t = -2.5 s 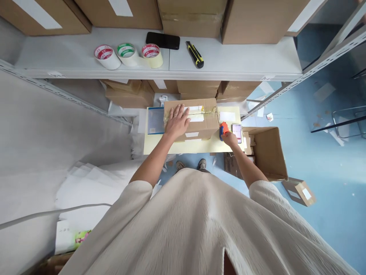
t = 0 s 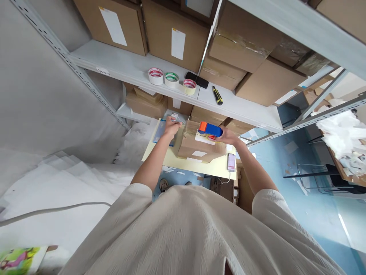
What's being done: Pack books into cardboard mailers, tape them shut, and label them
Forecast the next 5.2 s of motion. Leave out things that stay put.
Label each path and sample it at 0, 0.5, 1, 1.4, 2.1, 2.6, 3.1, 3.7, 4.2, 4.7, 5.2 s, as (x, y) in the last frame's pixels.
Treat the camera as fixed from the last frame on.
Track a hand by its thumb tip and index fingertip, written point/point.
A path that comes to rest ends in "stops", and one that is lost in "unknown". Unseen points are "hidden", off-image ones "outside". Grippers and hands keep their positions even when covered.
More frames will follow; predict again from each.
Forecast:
small brown cardboard box: (200, 143) (200, 143) (200, 143) (200, 143) (202, 145) (210, 152) (208, 153) (208, 150) (207, 150) (205, 150) (200, 148)
blue and orange tape dispenser: (211, 131) (204, 131) (201, 130) (201, 130) (204, 131) (214, 140) (217, 140) (235, 150) (246, 156) (236, 153) (231, 151)
left hand: (181, 124)/(176, 119) (174, 130)/(168, 127) (182, 132)/(178, 131) (181, 136)/(181, 132) (196, 145)/(193, 123) (199, 147)/(199, 131) (203, 153)/(203, 133) (201, 152)/(201, 132) (201, 153)/(200, 132) (205, 150)/(200, 132) (200, 150)/(194, 131)
right hand: (213, 140)/(217, 133) (209, 141)/(212, 133) (207, 140)/(212, 132) (207, 140)/(212, 132) (209, 142)/(212, 135) (215, 149)/(219, 143) (219, 151)/(221, 143) unknown

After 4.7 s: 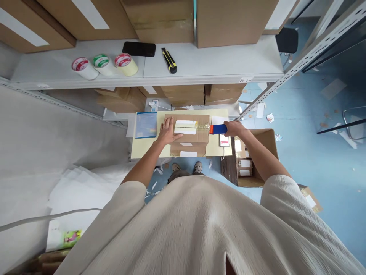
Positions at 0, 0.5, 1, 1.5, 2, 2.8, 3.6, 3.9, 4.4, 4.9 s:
small brown cardboard box: (187, 134) (180, 133) (180, 134) (179, 133) (179, 135) (179, 125) (171, 120) (176, 122) (171, 123) (177, 126)
blue and orange tape dispenser: (218, 129) (211, 129) (213, 128) (211, 130) (207, 136) stops
left hand: (183, 135)/(173, 116) (178, 136)/(166, 117) (179, 135)/(167, 117) (178, 135)/(167, 118) (166, 117)/(159, 109) (162, 129)/(160, 127) (142, 115)/(155, 119) (154, 123)/(156, 126) (168, 127)/(175, 124) (165, 146)/(160, 123)
right hand: (225, 135)/(224, 128) (217, 136)/(216, 129) (215, 129)/(219, 131) (207, 138)/(210, 137) (200, 116)/(205, 116) (196, 130)/(201, 133) (200, 121)/(198, 119) (204, 124)/(201, 128) (175, 125)/(178, 126) (195, 137)/(196, 117)

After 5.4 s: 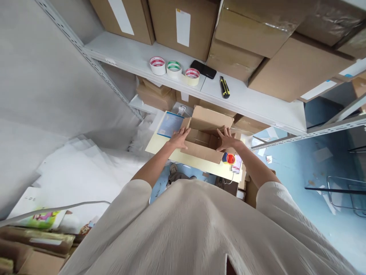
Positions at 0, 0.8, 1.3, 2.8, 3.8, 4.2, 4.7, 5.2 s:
blue book: (170, 125) (170, 125) (171, 125) (165, 120) (211, 134) (206, 137) stops
left hand: (189, 150)/(190, 128) (158, 124)/(153, 118) (163, 125)/(165, 125) (156, 122)/(155, 117) (206, 129)/(209, 125) (199, 120)/(202, 118) (199, 135)/(198, 125) (193, 161)/(202, 141)
right hand: (215, 152)/(217, 129) (218, 154)/(218, 132) (219, 154)/(219, 132) (215, 153)/(216, 130) (223, 148)/(227, 135) (230, 140)/(231, 132) (220, 135)/(220, 132) (222, 137)/(222, 135)

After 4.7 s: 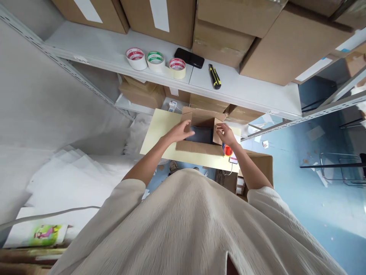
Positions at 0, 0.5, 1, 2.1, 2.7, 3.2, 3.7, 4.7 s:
small brown cardboard box: (201, 131) (201, 133) (201, 129) (192, 129) (188, 126) (189, 128) stops
blue and orange tape dispenser: (227, 150) (227, 150) (227, 150) (227, 150) (226, 145) (222, 145) (210, 121) (199, 121)
left hand: (192, 133)/(191, 121) (190, 160)/(197, 138) (192, 138)/(191, 121) (201, 137)/(202, 122) (197, 136)/(196, 119) (191, 132)/(193, 123) (190, 132)/(194, 125) (189, 120)/(185, 112)
right hand: (215, 129)/(214, 126) (217, 131)/(216, 128) (222, 121)/(226, 116) (208, 135)/(211, 129) (221, 149)/(223, 148) (224, 146)/(224, 148) (206, 132)/(218, 126) (199, 132)/(206, 124)

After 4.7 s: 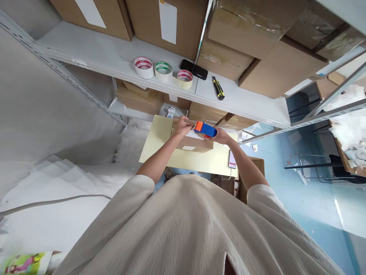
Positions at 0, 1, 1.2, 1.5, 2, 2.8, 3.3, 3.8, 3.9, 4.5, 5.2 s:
blue and orange tape dispenser: (206, 130) (202, 130) (201, 130) (201, 129) (200, 131) (238, 138) (238, 139) (226, 138) (226, 138) (226, 138) (219, 139)
left hand: (193, 127)/(189, 120) (168, 129)/(163, 125) (172, 129)/(169, 128) (169, 130)/(169, 128) (186, 133)/(184, 121) (186, 137)/(182, 123) (185, 137)/(180, 124) (185, 137)/(180, 123) (185, 137)/(180, 123) (186, 137)/(181, 123) (185, 147)/(184, 129)
right hand: (204, 139)/(210, 132) (205, 138)/(209, 131) (205, 138)/(209, 131) (204, 138)/(209, 131) (204, 139)/(208, 131) (238, 146)/(240, 141) (237, 147)/(236, 142) (223, 145)/(221, 139) (223, 144)/(221, 139) (222, 143)/(221, 143) (206, 145)/(211, 136)

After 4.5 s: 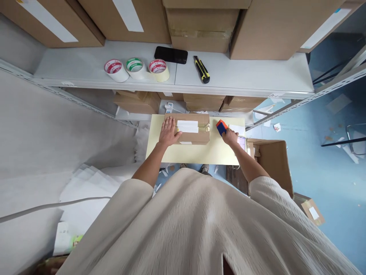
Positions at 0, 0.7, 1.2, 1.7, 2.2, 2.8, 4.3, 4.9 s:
blue and orange tape dispenser: (222, 128) (204, 133) (204, 133) (204, 133) (215, 134) (225, 132) (251, 158) (233, 156)
left hand: (181, 132)/(174, 118) (181, 143)/(177, 124) (176, 132)/(176, 122) (181, 126)/(181, 115) (188, 135)/(190, 123) (190, 140)/(191, 127) (216, 125)/(215, 115) (210, 137)/(212, 129)
right hand: (223, 132)/(224, 131) (202, 138)/(208, 127) (199, 135)/(205, 124) (200, 128)/(209, 117) (220, 141)/(221, 136) (222, 137)/(222, 136) (229, 153)/(236, 152) (216, 159)/(219, 160)

